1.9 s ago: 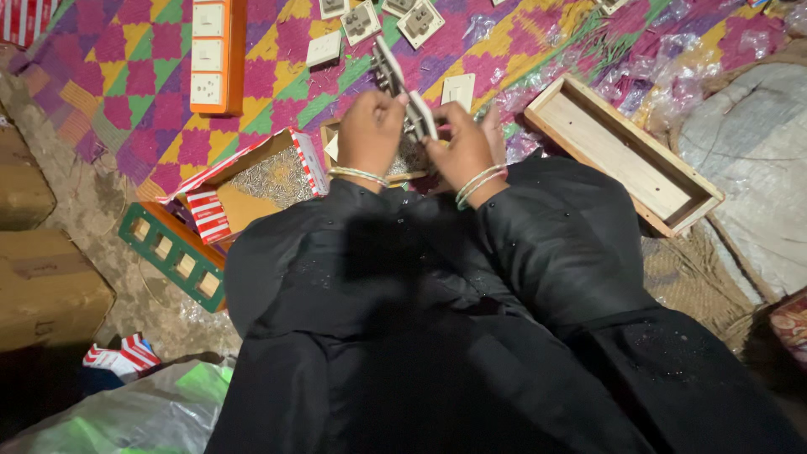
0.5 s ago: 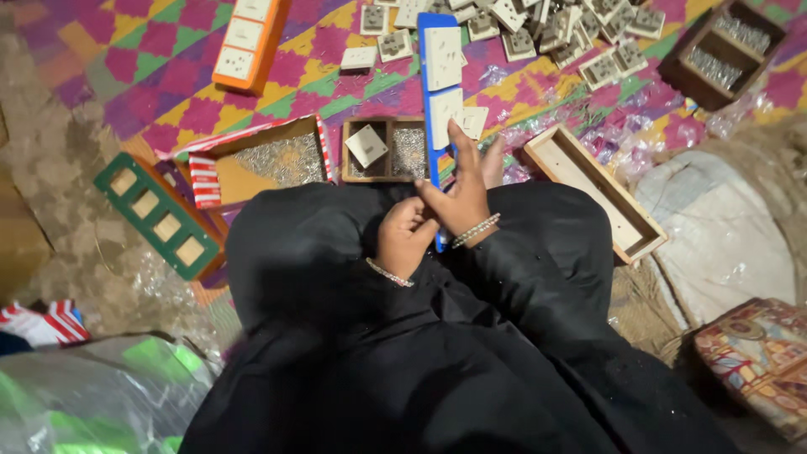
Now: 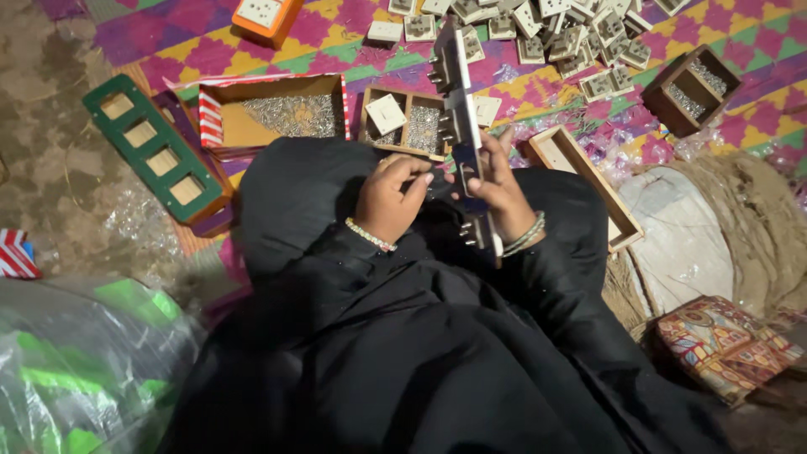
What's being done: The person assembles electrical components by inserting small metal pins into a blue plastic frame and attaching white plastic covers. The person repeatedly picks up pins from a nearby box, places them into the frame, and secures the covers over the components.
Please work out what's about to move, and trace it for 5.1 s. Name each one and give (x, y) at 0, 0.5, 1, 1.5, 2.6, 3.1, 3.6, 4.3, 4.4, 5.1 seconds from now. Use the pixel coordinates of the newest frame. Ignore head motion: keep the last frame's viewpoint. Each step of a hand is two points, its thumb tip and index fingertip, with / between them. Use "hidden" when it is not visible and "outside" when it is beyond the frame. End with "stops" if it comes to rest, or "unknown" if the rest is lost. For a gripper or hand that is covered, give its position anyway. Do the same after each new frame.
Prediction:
blue plastic switchboard frame: (469, 141) (439, 189) (458, 182) (460, 189) stops
white five-hole socket: (464, 120) (420, 164) hidden hidden hidden hidden hidden hidden hidden hidden
left hand: (429, 176)/(427, 167) (418, 177)/(409, 160) (448, 170)/(449, 165) (450, 171)/(448, 167) (449, 176)/(444, 173) (449, 173)/(446, 168) (449, 176)/(446, 171) stops
right hand: (473, 185)/(475, 130) (461, 198)/(446, 167) (470, 188)/(460, 170) (469, 188)/(453, 173) stops

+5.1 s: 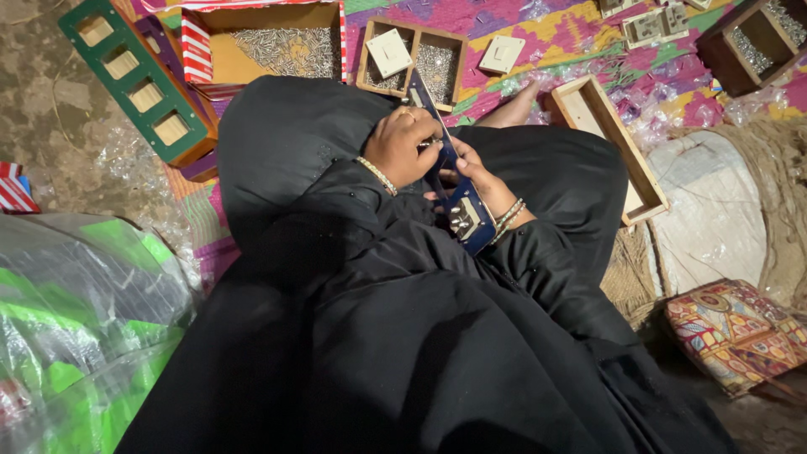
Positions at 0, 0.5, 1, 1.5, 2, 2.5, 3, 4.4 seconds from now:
left hand: (437, 145)/(434, 135) (440, 138)/(432, 132) (437, 143)/(433, 135) (422, 123)/(419, 114) (422, 114)/(415, 120) stops

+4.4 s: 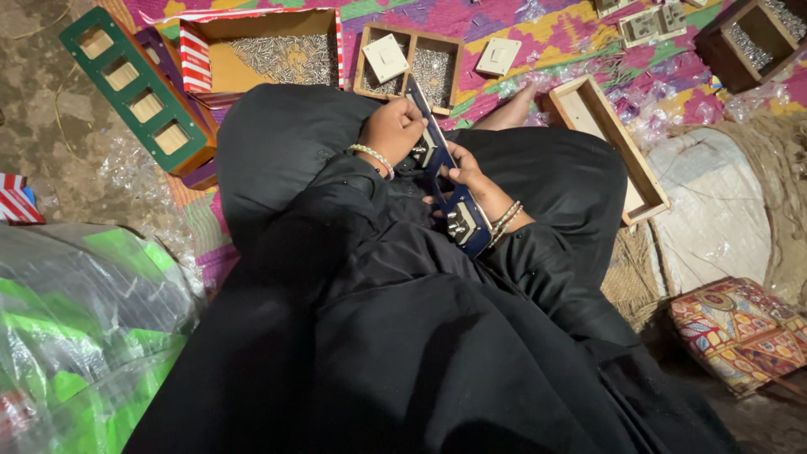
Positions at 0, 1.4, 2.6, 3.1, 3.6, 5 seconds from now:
blue plastic switchboard frame: (445, 166) (445, 168) (461, 148) (461, 144) stops
white five-hole socket: (426, 149) (425, 148) (445, 123) (447, 120) (448, 121) (454, 115)
left hand: (424, 120)/(416, 124) (424, 120)/(414, 126) (423, 125)/(425, 111) (422, 126)/(421, 116) (425, 127)/(421, 120) (437, 151)/(434, 144)
right hand: (451, 172)/(441, 143) (452, 175)/(439, 145) (499, 155)/(458, 141) (505, 157)/(466, 142) (507, 160)/(473, 141) (502, 152)/(474, 135)

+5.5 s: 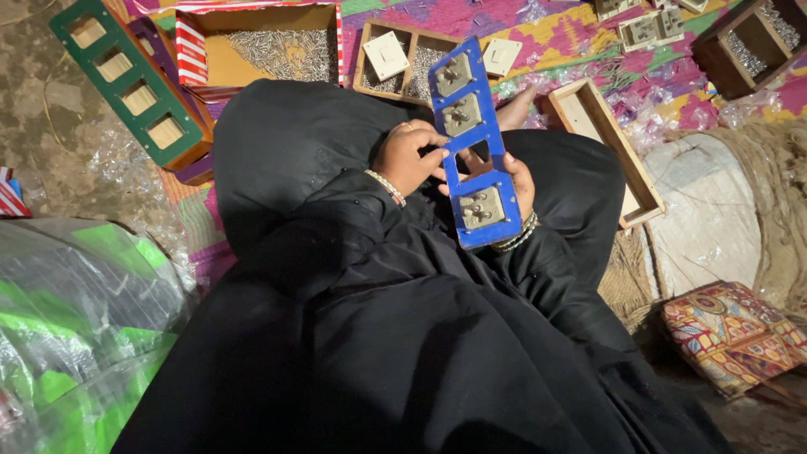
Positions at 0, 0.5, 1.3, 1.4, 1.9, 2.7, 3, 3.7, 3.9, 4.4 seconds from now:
blue plastic switchboard frame: (473, 144) (475, 138) (458, 153) (458, 158) (457, 164) (453, 167) (456, 167) (459, 164) (462, 161) (487, 147)
white five-hole socket: (463, 116) (466, 110) (433, 145) (433, 150) (434, 154) (433, 154) (444, 153) (422, 127) (410, 119) (390, 88)
left hand: (445, 150)/(440, 145) (438, 137)/(431, 129) (415, 186)/(457, 116) (412, 179)/(452, 117) (407, 181)/(446, 130) (414, 173)/(448, 132) (425, 171)/(458, 125) (405, 152)/(423, 94) (396, 144)/(412, 83) (379, 114)/(384, 52)
right hand: (507, 155)/(477, 140) (504, 157)/(484, 118) (467, 210)/(467, 176) (468, 210)/(466, 177) (468, 218)/(479, 151) (474, 225)/(500, 155) (472, 226)/(498, 156) (483, 235)/(509, 159) (492, 237)/(524, 159) (519, 218)/(575, 145)

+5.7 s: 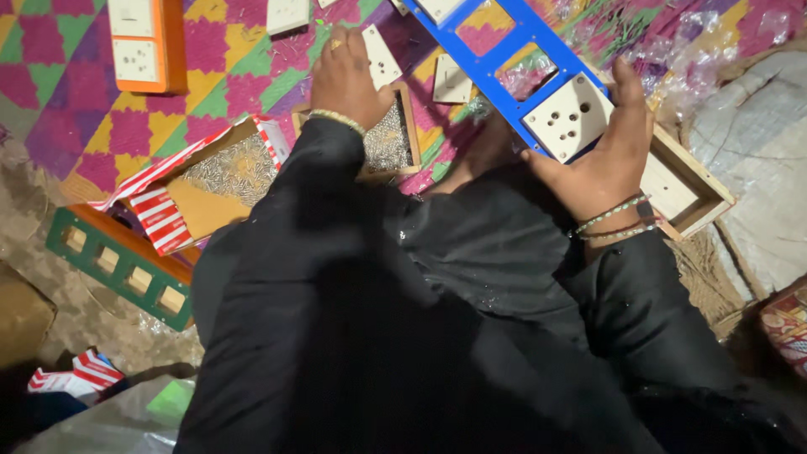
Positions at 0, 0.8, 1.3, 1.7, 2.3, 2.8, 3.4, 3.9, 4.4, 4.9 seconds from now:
blue plastic switchboard frame: (504, 53) (512, 40) (503, 48) (491, 63) (483, 75) (460, 92) (462, 99) (443, 129) (406, 195) (395, 205)
white five-hole socket: (376, 58) hidden hidden hidden (410, 80) stops
white square switch: (332, 135) (332, 135) (332, 135) (332, 135) (332, 135) (337, 134) (335, 131) (330, 152) (404, 185) (419, 193)
left hand: (382, 84)/(354, 38) (412, 50)/(390, 17) (423, 50)/(405, 21) (420, 92)/(393, 61) (331, 141)/(312, 116) (336, 140)/(318, 110) (332, 136)/(325, 114) (313, 147)/(316, 131) (398, 171)/(400, 156) (420, 181)/(422, 160)
right hand: (534, 152)/(626, 70) (534, 148)/(633, 65) (529, 148)/(618, 69) (524, 161)/(593, 83) (525, 161)/(591, 92) (520, 169)/(569, 96) (519, 175)/(562, 100) (513, 191)/(538, 123) (493, 234)/(488, 184) (488, 241)/(480, 189)

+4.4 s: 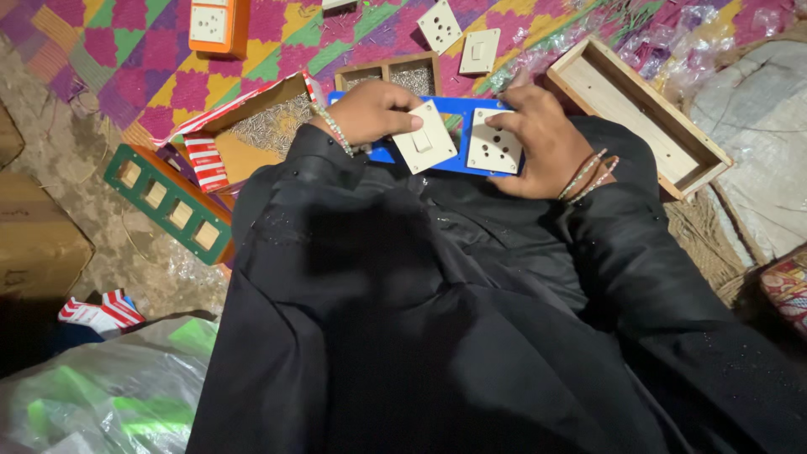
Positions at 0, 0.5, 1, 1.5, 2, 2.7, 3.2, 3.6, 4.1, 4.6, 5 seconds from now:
blue plastic switchboard frame: (422, 132) (413, 141) (415, 142) (407, 135) (409, 145) (409, 149) stops
white square switch: (422, 137) (434, 144) (433, 145) (431, 141) (438, 149) (437, 153) stops
left hand: (418, 123)/(420, 117) (436, 133)/(439, 119) (445, 134)/(440, 105) (417, 172)/(427, 94) (425, 172)/(426, 106) (425, 173)/(422, 110) (424, 188)/(420, 116) (423, 141)/(421, 122) (423, 146)/(420, 127) (424, 146)/(420, 126) (423, 143)/(416, 138)
right hand: (496, 177)/(492, 119) (492, 184)/(485, 124) (492, 184)/(489, 123) (487, 181)/(488, 118) (473, 187)/(459, 117) (474, 188)/(453, 133) (475, 184)/(451, 129) (475, 188)/(449, 135) (477, 189)/(447, 136) (476, 189)/(446, 138) (478, 187)/(451, 130)

